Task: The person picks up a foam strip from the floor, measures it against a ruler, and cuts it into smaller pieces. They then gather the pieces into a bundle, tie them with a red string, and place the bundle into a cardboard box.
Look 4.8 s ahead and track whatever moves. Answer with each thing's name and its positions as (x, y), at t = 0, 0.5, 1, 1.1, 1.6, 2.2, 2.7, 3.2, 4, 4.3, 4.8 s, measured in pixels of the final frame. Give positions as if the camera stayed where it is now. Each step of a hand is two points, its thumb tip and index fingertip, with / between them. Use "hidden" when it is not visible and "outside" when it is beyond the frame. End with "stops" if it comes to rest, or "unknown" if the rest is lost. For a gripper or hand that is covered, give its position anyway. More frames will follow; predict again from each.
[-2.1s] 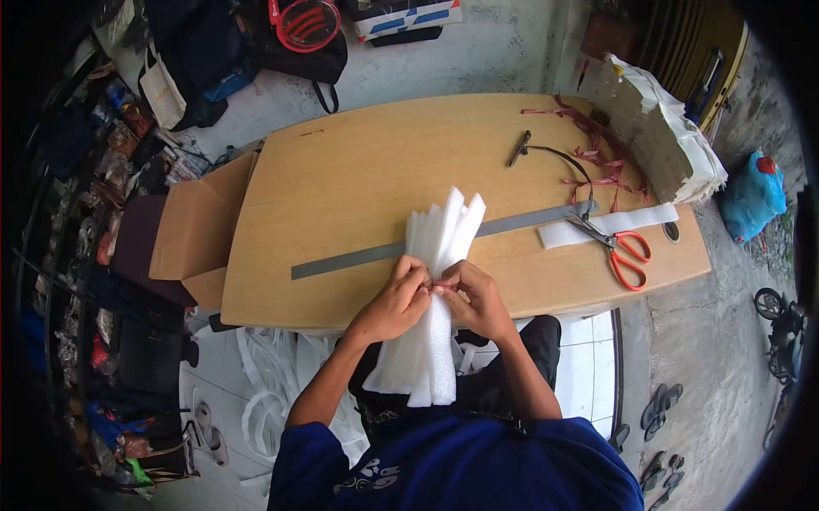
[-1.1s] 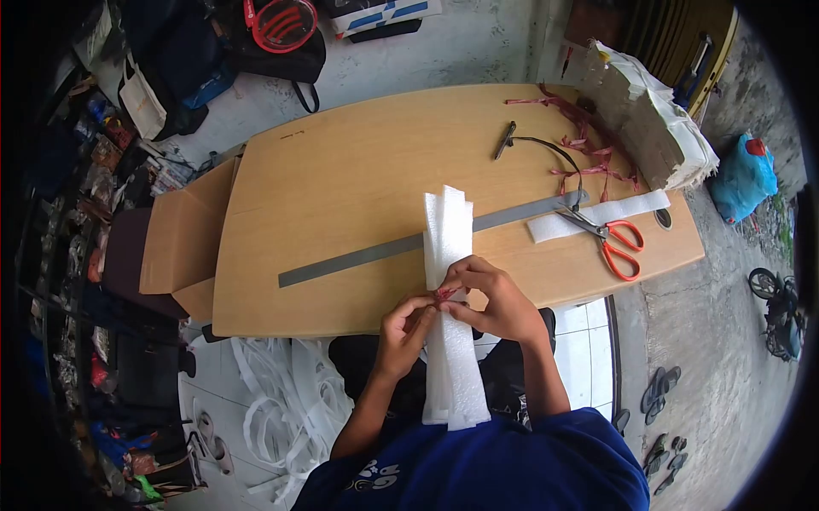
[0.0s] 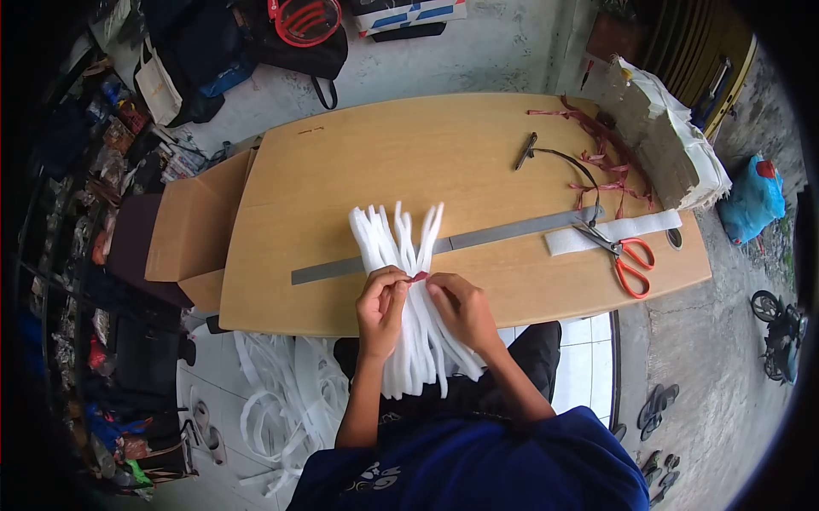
bundle of white foam strips: (409, 300) (388, 291) (381, 287) (389, 279) (393, 265) (428, 268) (428, 270) (436, 275) (436, 271) (436, 279) (429, 276)
red string: (418, 277) (412, 269) (387, 271) (386, 261) (435, 278) (450, 268) (421, 286) (421, 290) hidden hidden (399, 277)
left hand: (404, 285)/(406, 280) (410, 284)/(403, 269) (419, 294)/(347, 243) (420, 290)/(370, 243) (402, 284)/(392, 244) (438, 297)/(439, 273) (439, 301)/(429, 269) (437, 300)/(428, 261) (430, 288)/(424, 256) (425, 285)/(421, 255) (405, 285)/(407, 266)
right hand: (431, 295)/(434, 285) (428, 301)/(422, 285) (407, 296)/(404, 270) (416, 297)/(410, 266) (443, 299)/(430, 269) (436, 286)/(440, 259) (438, 290)/(433, 280) (439, 297)/(426, 286) (428, 290)/(423, 285) (424, 288)/(417, 288) (421, 286)/(409, 277)

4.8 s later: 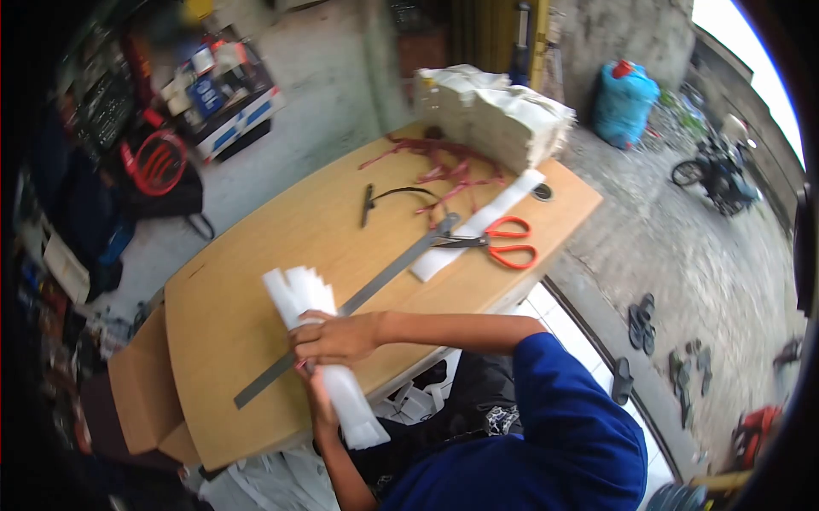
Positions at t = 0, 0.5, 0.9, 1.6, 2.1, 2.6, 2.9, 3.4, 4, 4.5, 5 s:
red string: (302, 367) (302, 367) (303, 374) (309, 376) (310, 369) (315, 362) (316, 365) (310, 368) (311, 369) (317, 368) (323, 364)
left hand: (313, 370)/(310, 354) (302, 367)/(303, 361) (300, 375)/(295, 365) (313, 376)/(307, 372) (305, 370)/(309, 366) (314, 370)/(311, 363) (319, 372)/(312, 366) (311, 372)/(312, 371) (314, 376)/(310, 377) (317, 374)/(314, 380) (319, 373)/(320, 382)
right hand: (317, 366)/(304, 364) (319, 365)/(311, 363) (322, 376)/(321, 375) (320, 378)/(314, 367) (318, 372)/(317, 364) (323, 370)/(324, 365) (323, 371)/(324, 366) (314, 374)/(319, 367) (314, 374)/(318, 367) (319, 360)/(324, 358) (325, 351)/(330, 352)

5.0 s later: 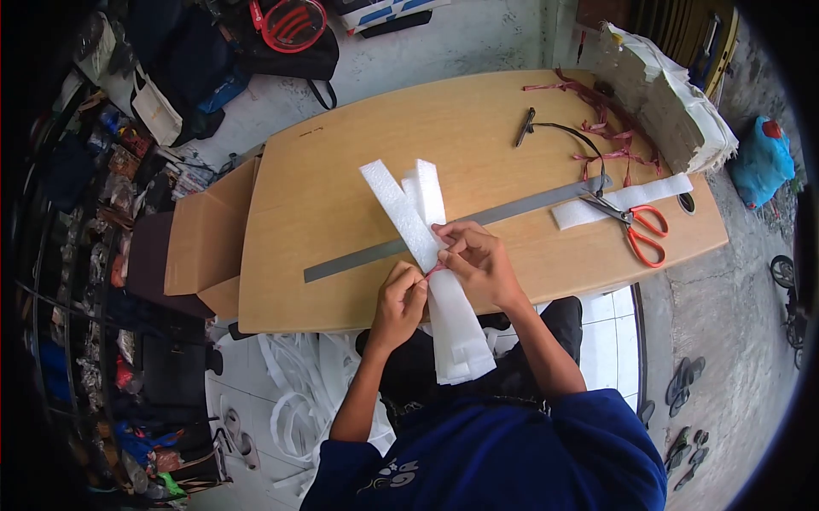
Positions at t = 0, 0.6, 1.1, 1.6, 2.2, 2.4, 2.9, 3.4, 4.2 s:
bundle of white foam strips: (435, 270) (453, 266) (453, 266) (455, 266) (456, 269) (450, 271) (439, 272) (446, 270) (405, 280)
red string: (433, 271) (453, 266) (456, 266) (457, 268) (454, 271) (440, 269) (436, 273) (443, 266) (406, 282)
left hand: (423, 279)/(419, 288) (444, 268)/(441, 271) (443, 267)/(439, 270) (444, 268)/(441, 271) (444, 270)/(439, 272) (439, 272)/(435, 273) (429, 277)/(428, 269) (443, 275)/(441, 269) (405, 286)/(409, 277)
right hand: (442, 258)/(447, 261) (468, 265)/(471, 265) (478, 273)/(473, 270) (467, 274)/(472, 266) (468, 277)/(472, 267) (467, 280)/(461, 268) (446, 281)/(439, 269) (468, 280)/(455, 265) (434, 291)/(424, 284)

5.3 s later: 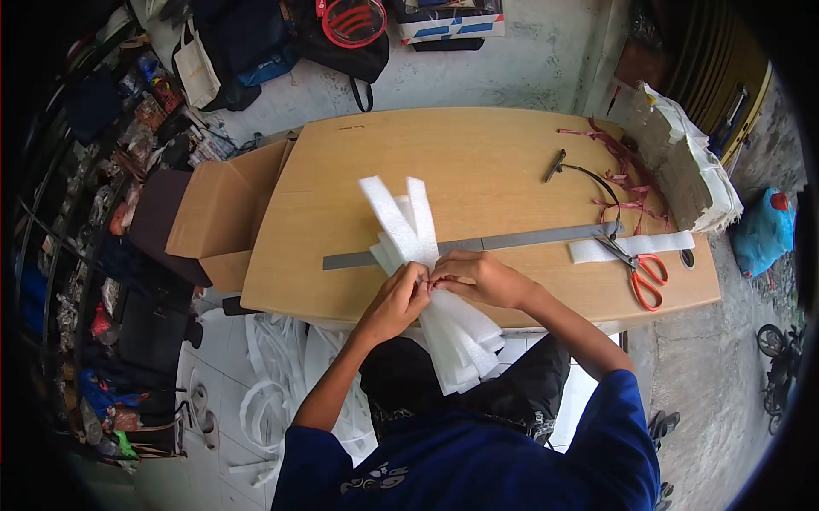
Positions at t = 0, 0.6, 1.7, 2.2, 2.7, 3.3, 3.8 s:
bundle of white foam strips: (430, 284) (428, 281) (415, 290) (419, 291) (418, 291) (402, 290) (217, 188)
red string: (431, 285) (428, 282) (414, 293) (418, 295) (415, 293) (406, 301) (213, 186)
left hand: (428, 290)/(425, 280) (424, 285)/(420, 279) (412, 301)/(408, 289) (413, 297)/(406, 286) (405, 296)/(402, 286) (427, 344)/(386, 300) (230, 215)/(192, 186)
right hand: (443, 289)/(436, 279) (440, 287)/(438, 281) (425, 304)/(420, 291) (425, 306)/(424, 290) (420, 306)/(423, 288) (421, 309)/(419, 282) (396, 307)/(399, 281)

